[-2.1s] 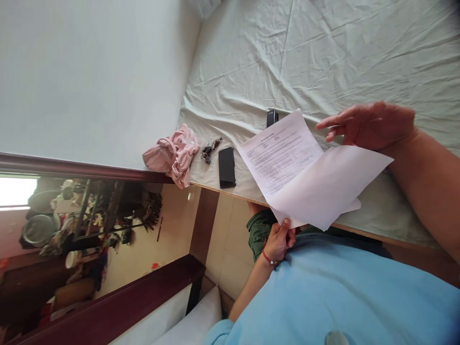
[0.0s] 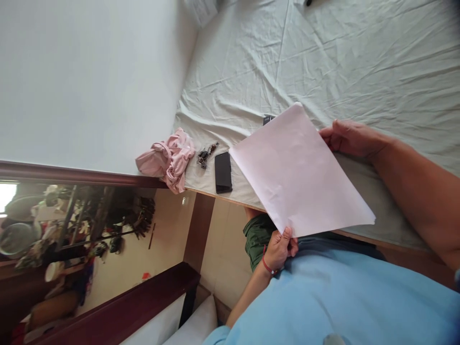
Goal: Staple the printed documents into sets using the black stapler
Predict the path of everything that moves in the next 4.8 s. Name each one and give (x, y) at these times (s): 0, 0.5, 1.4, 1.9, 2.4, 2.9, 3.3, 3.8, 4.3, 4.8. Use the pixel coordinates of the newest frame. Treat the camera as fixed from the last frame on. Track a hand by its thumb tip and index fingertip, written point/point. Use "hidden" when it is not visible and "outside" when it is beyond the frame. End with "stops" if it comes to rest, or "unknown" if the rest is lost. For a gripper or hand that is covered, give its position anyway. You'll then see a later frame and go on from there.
stack of printed white documents: (300, 174) (308, 171) (316, 194) (326, 205) (327, 207) (326, 204) (323, 203) stops
left hand: (288, 226)/(294, 244) (291, 225)/(292, 234) (256, 172)/(260, 177) (265, 170)/(272, 175) (268, 172)/(276, 179) (267, 173)/(275, 179) (266, 173)/(271, 180) (265, 173)/(272, 180) (262, 174)/(271, 183) (266, 171)/(272, 179)
right hand: (329, 125)/(312, 145) (309, 151)/(308, 154) (323, 141)/(318, 126) (282, 153)/(290, 161) (283, 155)/(281, 160) (282, 155)/(280, 158) (283, 152)/(281, 157) (281, 151)/(280, 156) (279, 152)/(278, 157) (277, 153)/(277, 157)

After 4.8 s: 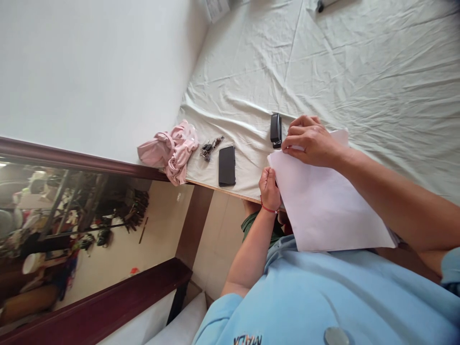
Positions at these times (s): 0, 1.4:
right hand: (285, 147)/(284, 152) (279, 156)/(276, 158)

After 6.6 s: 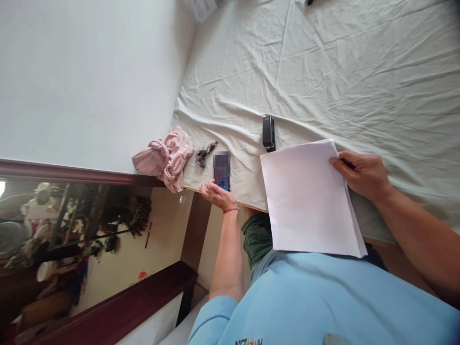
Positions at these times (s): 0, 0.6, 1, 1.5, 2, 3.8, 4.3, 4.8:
stack of printed white documents: (309, 199) (308, 199) (308, 199) (308, 199) hidden (307, 190) (307, 186) (310, 190)
left hand: (209, 187)/(212, 180) (212, 184)/(214, 178) (212, 183)/(214, 178) (213, 183)/(214, 178) (213, 182)/(214, 177) (266, 183)/(261, 185) (262, 181)/(253, 176) (266, 179)/(262, 176)

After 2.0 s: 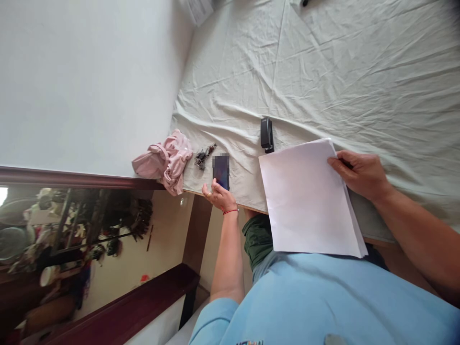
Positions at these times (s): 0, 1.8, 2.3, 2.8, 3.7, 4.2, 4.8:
left hand: (212, 185)/(214, 179) (265, 185)/(261, 186) (261, 183)/(252, 177) (265, 180)/(261, 177) (278, 186)/(275, 187) (258, 189)/(256, 185) (263, 188)/(266, 188)

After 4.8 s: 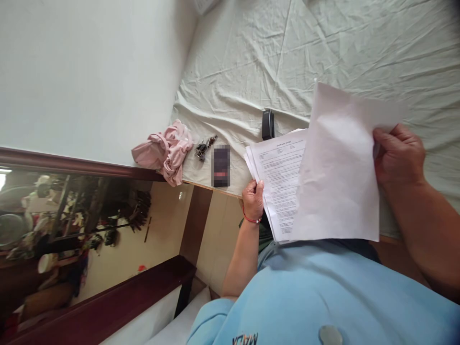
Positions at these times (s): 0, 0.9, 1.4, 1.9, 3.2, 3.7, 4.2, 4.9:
left hand: (262, 181)/(264, 181) (262, 180)/(257, 172) (262, 181)/(257, 172) (261, 183)/(258, 174) (258, 180)/(260, 176) stops
right hand: (366, 132)/(376, 130) (346, 143)/(353, 142) (338, 151)/(339, 149) (341, 147)/(343, 140) (364, 134)/(372, 130) (371, 131)/(372, 127) (369, 131)/(370, 128) (350, 141)/(354, 133)

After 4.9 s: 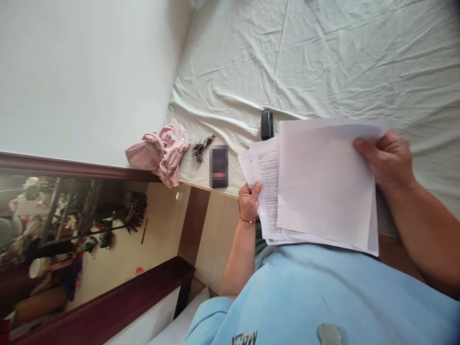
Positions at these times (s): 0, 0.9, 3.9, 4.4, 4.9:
right hand: (353, 142)/(356, 133) (340, 153)/(345, 142) unknown

